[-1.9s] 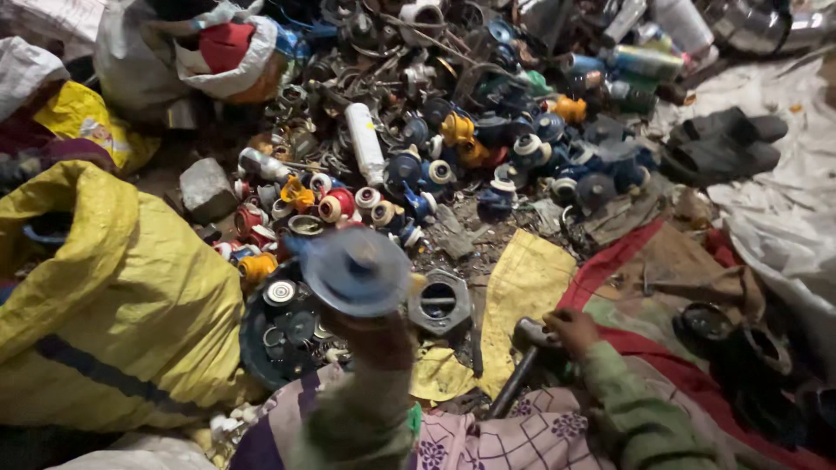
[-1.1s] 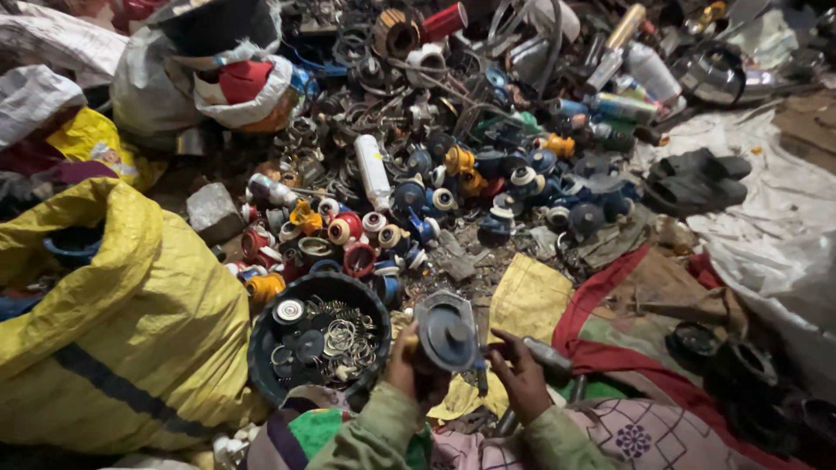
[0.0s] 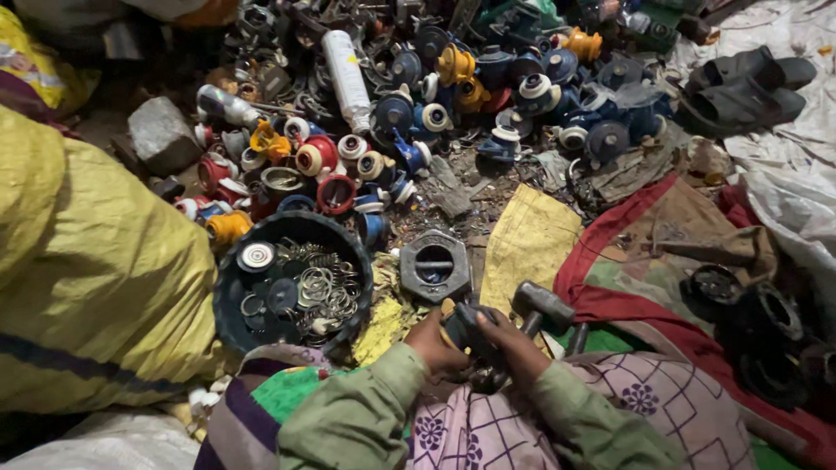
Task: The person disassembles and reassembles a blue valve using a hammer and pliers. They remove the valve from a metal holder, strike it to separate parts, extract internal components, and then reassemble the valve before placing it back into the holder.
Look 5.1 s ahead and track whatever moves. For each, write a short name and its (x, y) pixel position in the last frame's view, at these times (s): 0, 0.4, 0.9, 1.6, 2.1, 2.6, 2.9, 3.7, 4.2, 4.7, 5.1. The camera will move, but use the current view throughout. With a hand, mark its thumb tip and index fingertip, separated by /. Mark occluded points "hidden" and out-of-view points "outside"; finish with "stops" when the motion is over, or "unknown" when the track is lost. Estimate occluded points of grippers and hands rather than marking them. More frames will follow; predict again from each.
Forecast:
blue valve body with yellow collar: (465, 332) (425, 274) (434, 288) (441, 287) (437, 276) (432, 278) (432, 274) (429, 289) (433, 290) (433, 281) (431, 298)
round blue valve cap: (478, 332) (431, 263) (440, 282) (447, 282) (442, 268) (437, 272) (438, 267) (437, 283) (442, 283) (442, 273) (443, 274)
steel hammer: (534, 320) (534, 320) (534, 320) (540, 321) (539, 311) (541, 310) (530, 313) (532, 312) (512, 273) (474, 280) (445, 302)
left hand: (466, 359)/(451, 316) (436, 302)/(400, 269) (440, 306)/(407, 279) (452, 305)/(418, 271) (448, 300)/(411, 262) (441, 299)/(404, 280) (445, 293)/(409, 279) (434, 307)/(405, 278) (441, 310)/(412, 291) stops
right hand: (483, 317)/(469, 310) (619, 268)/(588, 244) (554, 295)/(546, 297) (515, 332)/(537, 334) (519, 314)/(526, 328) (530, 296)/(530, 301) (510, 309)/(511, 315) (524, 300)/(521, 301) (512, 329)/(522, 293) (480, 336)/(487, 301) (457, 341)/(463, 303)

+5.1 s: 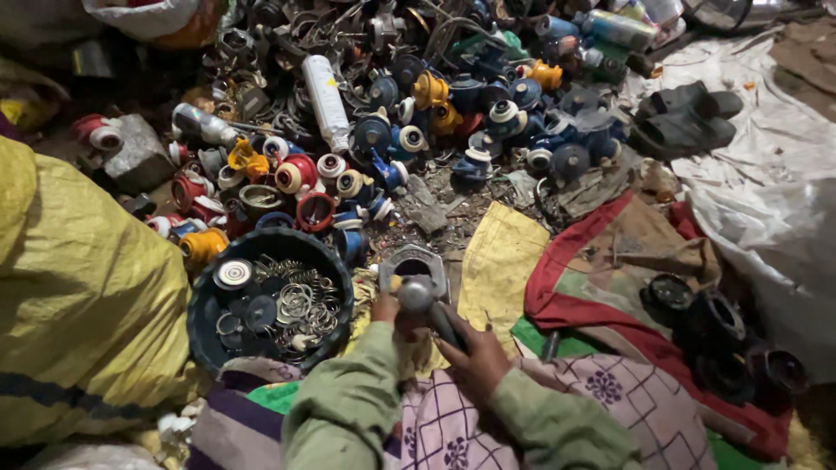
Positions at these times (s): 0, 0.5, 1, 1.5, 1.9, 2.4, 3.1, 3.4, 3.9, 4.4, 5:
blue valve body with yellow collar: (408, 311) (413, 293) (413, 297) (416, 298) (404, 293) (414, 295) (401, 286) (353, 267) (400, 289) (405, 290) (401, 272)
round blue valve cap: (418, 287) (420, 288) (419, 292) (422, 293) (422, 291) (423, 290) (494, 186) (494, 186) (494, 186) (488, 194) (410, 244)
steel hammer: (426, 305) (480, 285) (495, 271) (458, 284) (430, 299) (511, 294) (513, 280) (526, 321) hidden hidden hidden
left hand: (414, 320)/(386, 300) (421, 319)/(401, 315) (421, 321)/(386, 295) (421, 318)/(388, 294) (419, 318)/(387, 293) (421, 319)/(387, 295) (409, 302)/(382, 284) (366, 301)/(372, 278) (406, 299)/(400, 298) (414, 298)/(403, 293) (417, 286)/(391, 286)
right hand: (438, 345)/(442, 309) (466, 344)/(470, 327) (489, 340)/(490, 328) (463, 332)/(464, 298) (447, 339)/(450, 315) (491, 347)/(491, 342) (504, 327)/(510, 302) (512, 344)/(528, 321) (480, 256)/(496, 214) (470, 215)/(488, 189) (452, 211)/(406, 219)

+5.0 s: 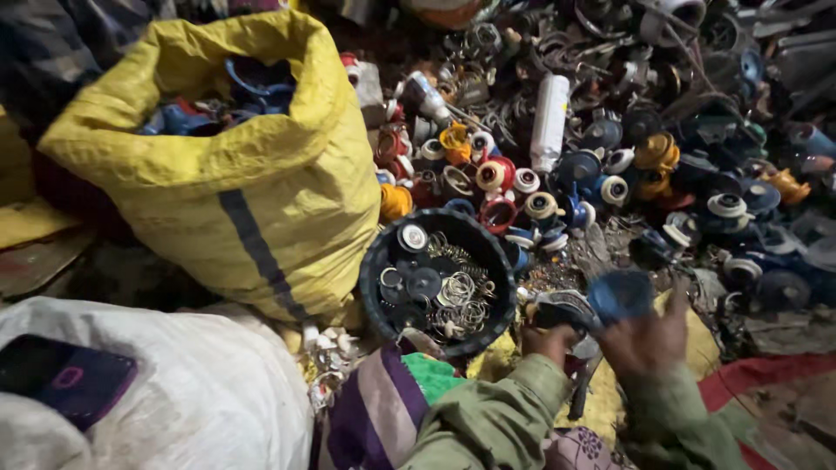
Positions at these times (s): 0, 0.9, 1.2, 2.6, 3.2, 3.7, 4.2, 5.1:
blue valve body with yellow collar: (562, 313) (515, 293) (515, 299) (604, 351) (592, 368) (588, 365) (579, 363) (573, 376)
round blue valve cap: (619, 296) (551, 267) (352, 44) hidden hidden hidden hidden hidden
round metal and rubber diaphragm disc: hidden hidden hidden (580, 368) (580, 386) (569, 379) (568, 376) (598, 319)
left hand: (576, 335)/(543, 320) (532, 300)/(510, 299) (546, 312)/(520, 304) (565, 317)/(584, 328) (579, 335)/(591, 352) (570, 333)/(580, 348) (558, 331)/(568, 343) (553, 347)/(559, 351)
right hand: (685, 288)/(623, 271) (626, 250)/(550, 246) (542, 121)/(489, 115) (606, 386)/(618, 370) (585, 394)/(599, 387) (591, 388)/(595, 375) (595, 385)/(597, 381) (733, 375)/(698, 343)

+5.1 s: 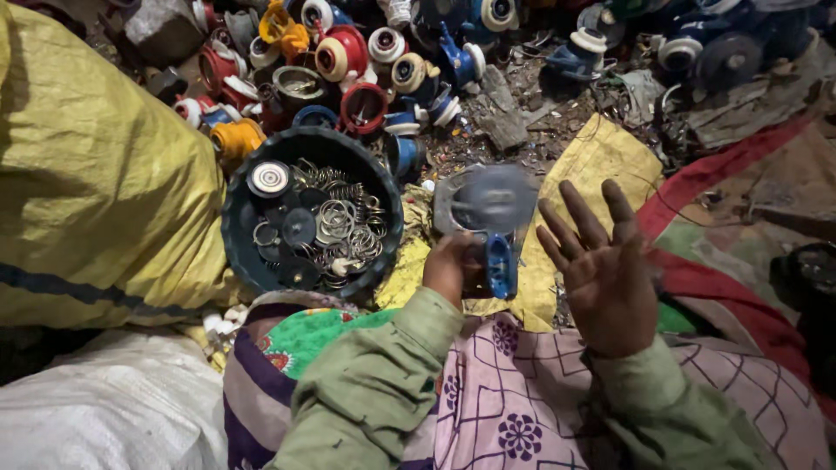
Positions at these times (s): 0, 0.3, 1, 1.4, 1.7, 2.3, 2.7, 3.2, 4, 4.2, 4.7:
blue valve body with yellow collar: (494, 265) (493, 263) (482, 265) (484, 268) (485, 272) (486, 270) (479, 255) (478, 257) (476, 267) (479, 271) (483, 271)
round metal and rubber diaphragm disc: (494, 200) (332, 224) stops
left hand: (464, 241)/(474, 241) (455, 223)/(476, 232) (436, 218)/(471, 222) (444, 219)/(489, 233) (449, 219)/(494, 235) (441, 219)/(479, 230) (431, 221)/(453, 213) (422, 222)/(459, 220) (427, 232)/(446, 213) (429, 229)/(456, 223) (432, 227)/(454, 218)
right hand: (649, 229)/(609, 193) (615, 220)/(595, 209) (524, 265)/(519, 269) (531, 266)/(526, 272) (534, 274)/(531, 277) (532, 268)/(532, 261) (514, 316)/(487, 266) (481, 354)/(471, 269) (456, 392)/(473, 276) (453, 398)/(472, 279) (452, 397)/(473, 279)

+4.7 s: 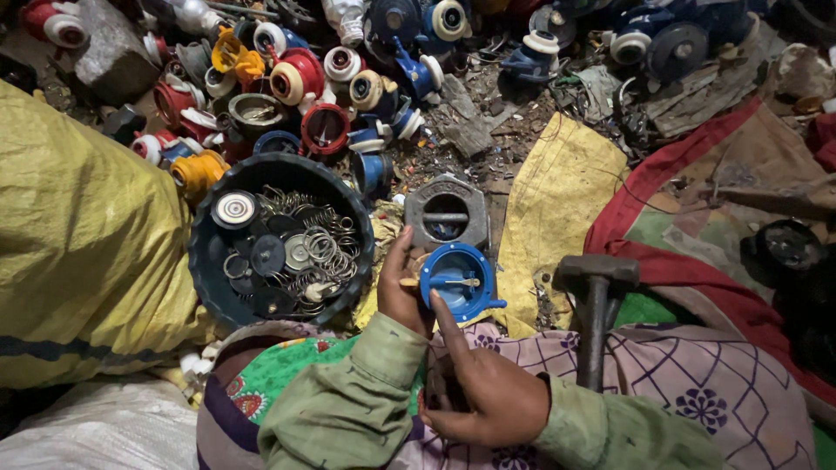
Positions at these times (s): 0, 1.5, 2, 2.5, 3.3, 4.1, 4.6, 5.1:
blue valve body with yellow collar: (456, 282) (457, 283) (434, 269) (454, 287) (456, 285) (459, 289) (459, 293) (457, 284)
left hand: (400, 243)/(422, 232) (419, 245)/(442, 247) (399, 244)/(407, 226) (416, 234)/(439, 248) stops
right hand: (429, 419)/(440, 294) (538, 291)/(463, 264) (444, 386)/(432, 284) (472, 329)/(461, 279) (485, 317)/(473, 264) (483, 324)/(476, 273) (479, 328)/(470, 285) (487, 296)/(505, 250)

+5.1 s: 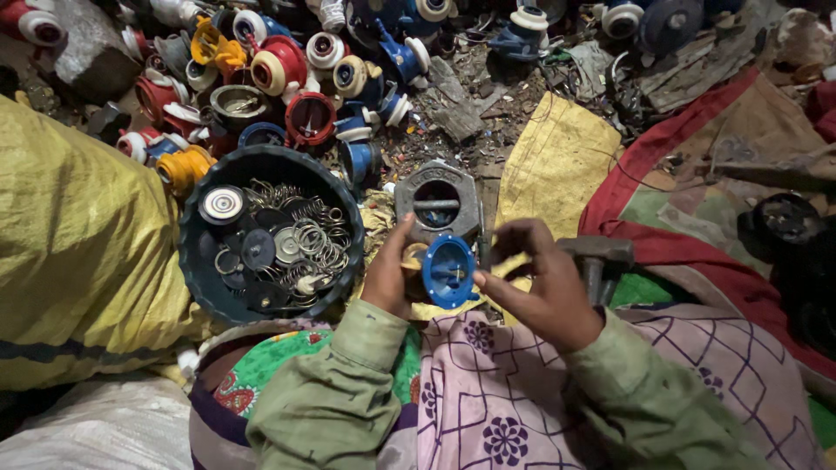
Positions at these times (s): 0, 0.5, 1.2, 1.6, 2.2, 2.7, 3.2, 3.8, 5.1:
blue valve body with yellow collar: (447, 272) (471, 263) (730, 159) outside (643, 172) (526, 215) (611, 182) (614, 175) (568, 186)
red-handled pliers: hidden hidden hidden (492, 316) (492, 316) (496, 312) (500, 311) (529, 316) (595, 235)
left hand: (407, 220)/(431, 236) (405, 210)/(444, 233) (463, 269)/(457, 270) (482, 383)/(474, 381) (446, 313)/(445, 310) (453, 318)/(447, 313) (448, 314)/(448, 310) (459, 324)/(444, 317) (498, 290)/(503, 263)
right hand: (476, 283)/(494, 235) (466, 290)/(471, 234) (803, 156)/(724, 137) outside (675, 168)/(627, 169) (563, 204)/(524, 206) (664, 167)/(616, 144) (672, 163)/(614, 150) (587, 175)/(586, 165)

